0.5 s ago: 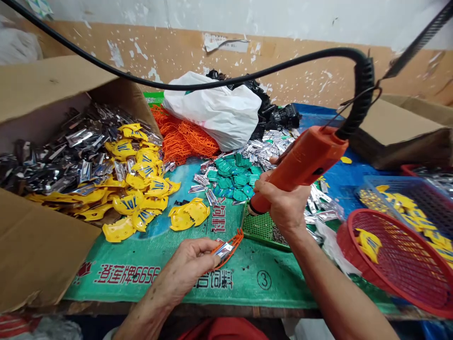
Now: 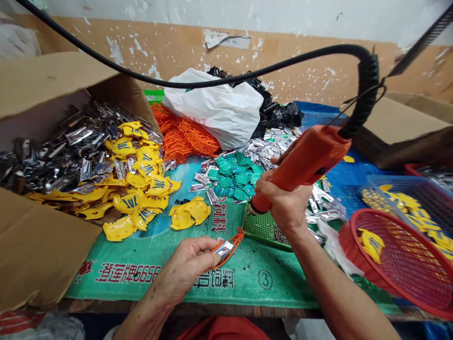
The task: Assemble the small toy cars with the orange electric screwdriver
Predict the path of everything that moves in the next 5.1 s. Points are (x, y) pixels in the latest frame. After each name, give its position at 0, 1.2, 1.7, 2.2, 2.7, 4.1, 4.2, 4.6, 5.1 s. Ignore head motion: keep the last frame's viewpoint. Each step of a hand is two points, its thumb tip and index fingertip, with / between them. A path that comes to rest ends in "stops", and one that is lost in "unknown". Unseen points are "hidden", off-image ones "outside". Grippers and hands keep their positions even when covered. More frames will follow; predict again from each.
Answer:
orange electric screwdriver: (303, 165) (311, 213) (304, 210) (304, 212) (321, 217) (301, 170) (301, 171) (311, 167) (306, 231)
orange toy car frame with teal and chrome parts: (225, 249) (224, 254) (223, 254) (224, 255) (224, 256) (220, 244) (220, 243) (222, 240) (225, 243)
left hand: (224, 257)/(230, 258) (224, 260)/(234, 259) (225, 259)/(231, 262) (230, 260)/(227, 265) (230, 260)/(231, 259) (220, 247)/(221, 251) (220, 248)/(220, 251) (224, 243)/(225, 248) (222, 237)/(228, 245)
right hand: (256, 180)/(268, 165) (272, 222)/(286, 165) (251, 228)/(265, 172) (246, 232)/(254, 196) (240, 240)/(259, 194) (256, 183)/(266, 182) (256, 183)/(265, 181) (263, 180)/(275, 168) (290, 233)/(293, 166)

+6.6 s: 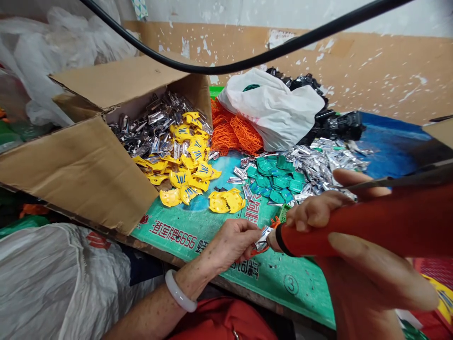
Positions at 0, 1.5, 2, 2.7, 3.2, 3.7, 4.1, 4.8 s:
orange electric screwdriver: (372, 224) (385, 230) (423, 172) outside stops
orange toy car frame with teal and chrome parts: (263, 240) (265, 240) (265, 241) (245, 250) (217, 232) (217, 225) (237, 223) (244, 226)
yellow toy car hood: (235, 200) (235, 200) (235, 200) (235, 200) (235, 200) (241, 199) (244, 215) (271, 233)
left hand: (267, 232)/(263, 241) (265, 234)/(262, 244) (264, 232)/(262, 243) (248, 217)/(249, 219) (213, 214)/(212, 205) (218, 217)/(222, 206) (249, 229)/(258, 220) (251, 253)/(275, 232)
right hand: (340, 233)/(342, 175) (307, 240)/(322, 190) unknown

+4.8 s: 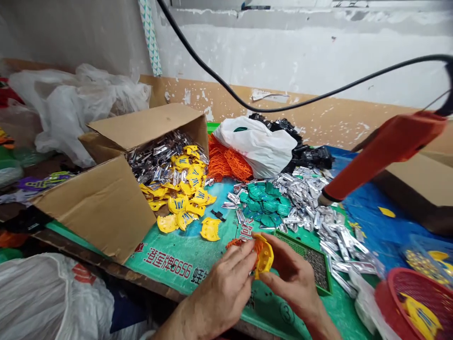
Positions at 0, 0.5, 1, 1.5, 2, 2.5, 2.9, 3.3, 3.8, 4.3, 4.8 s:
orange electric screwdriver: (375, 156) (375, 156) (375, 156) (375, 156) (375, 156) (375, 156) (375, 156) (375, 156) (375, 156) (375, 156) (336, 195)
orange toy car frame with teal and chrome parts: (239, 249) (235, 249) (238, 250) (236, 251) (235, 251) (233, 251) (249, 277) (238, 285) (239, 293) (246, 296) (243, 298)
yellow toy car hood: (263, 255) (270, 261) (271, 259) (270, 259) (267, 257) (265, 256) (264, 254) (247, 247) (249, 252) (258, 260) (256, 262)
left hand: (246, 276)/(266, 253) (247, 281)/(265, 260) (254, 285)/(270, 267) (252, 287)/(272, 269) (249, 285)/(268, 266) (247, 285)/(267, 265) (251, 280)/(270, 270) (239, 247)/(240, 251) (252, 260)/(254, 265) (256, 263)/(259, 268) (256, 265)/(258, 267)
right hand: (260, 276)/(262, 238) (276, 283)/(273, 241) (271, 280)/(273, 242) (271, 281)/(271, 242) (267, 277)/(270, 241) (263, 278)/(267, 243) (257, 267)/(259, 237) (242, 240)/(254, 252) (241, 247)/(254, 259) (356, 207)/(381, 182) (296, 201)/(306, 202)

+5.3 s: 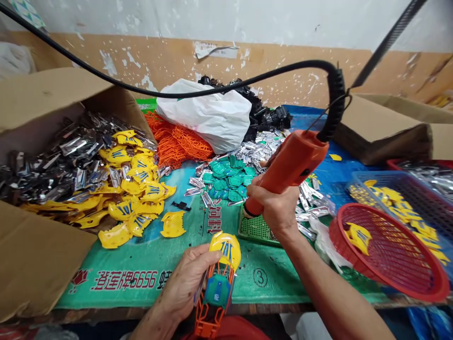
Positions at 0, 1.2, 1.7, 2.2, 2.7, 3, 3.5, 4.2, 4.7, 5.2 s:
orange electric screwdriver: (287, 172) (317, 161) (288, 204) (279, 208) (278, 216) (282, 217) (302, 174) (290, 178) (288, 177) (285, 213)
orange toy car frame with teal and chrome parts: (215, 291) (218, 288) (218, 290) (218, 289) (218, 290) (215, 290) (215, 279) (218, 282) (222, 278) (221, 276)
yellow toy car hood: (225, 249) (225, 249) (225, 248) (224, 248) (225, 249) (221, 249) (220, 241) (222, 243) (222, 240) (221, 239)
left hand: (227, 252)/(233, 253) (228, 251)/(232, 253) (228, 253)/(233, 252) (228, 251)/(233, 251) (227, 254)/(234, 254) (224, 254)/(231, 254) (220, 244)/(223, 251) (223, 246)/(226, 249) (223, 243)/(228, 243) (223, 241)/(226, 242)
right hand: (248, 185)/(257, 184) (260, 181)/(271, 173) (250, 214)/(271, 170) (244, 220)/(263, 176) (247, 226)/(262, 189) (247, 227)/(262, 193) (258, 190)/(268, 182) (248, 194)/(257, 193) (250, 193)/(259, 191) (263, 222)/(275, 176)

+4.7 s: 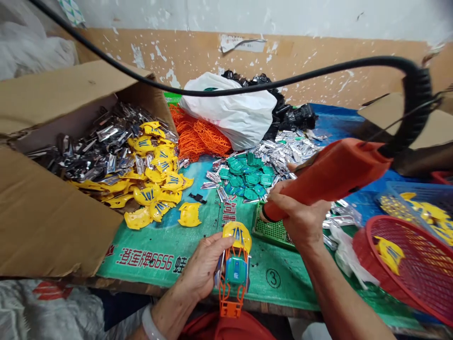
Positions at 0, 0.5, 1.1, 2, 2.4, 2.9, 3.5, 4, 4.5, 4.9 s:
orange electric screwdriver: (326, 178) (345, 211) (325, 205) (343, 179) (350, 169) (325, 174) (320, 175) (356, 171) (327, 203) (316, 198)
right hand: (272, 191)/(283, 190) (295, 221)/(311, 175) (274, 221)/(293, 179) unknown

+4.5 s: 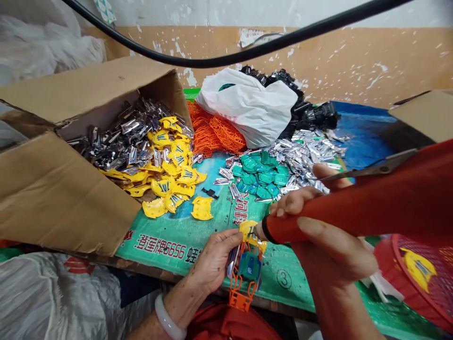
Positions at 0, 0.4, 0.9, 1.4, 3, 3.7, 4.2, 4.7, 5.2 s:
orange electric screwdriver: (361, 203) (347, 197) (345, 198) (346, 198) (431, 100) (431, 100) (431, 100) (431, 100) hidden
orange toy car frame with teal and chrome parts: (248, 267) (247, 266) (246, 266) (245, 267) (242, 267) (230, 264) (232, 263) (227, 262) outside
yellow toy car hood: (252, 233) (251, 232) (250, 233) (250, 235) (251, 233) (250, 238) (252, 238) (251, 241) outside
left hand: (248, 235)/(252, 238) (247, 234)/(249, 239) (248, 234)/(250, 239) (249, 236)/(249, 240) (243, 234)/(243, 231) (246, 229)/(253, 231) (243, 243)/(242, 232) (222, 298)/(227, 242) outside
right hand: (296, 215)/(318, 183) (286, 215)/(306, 185) (280, 218)/(301, 176) (273, 221)/(291, 181) (276, 228)/(281, 202) (253, 222)/(251, 220) (256, 222)/(255, 220) (262, 238)/(252, 222) unknown

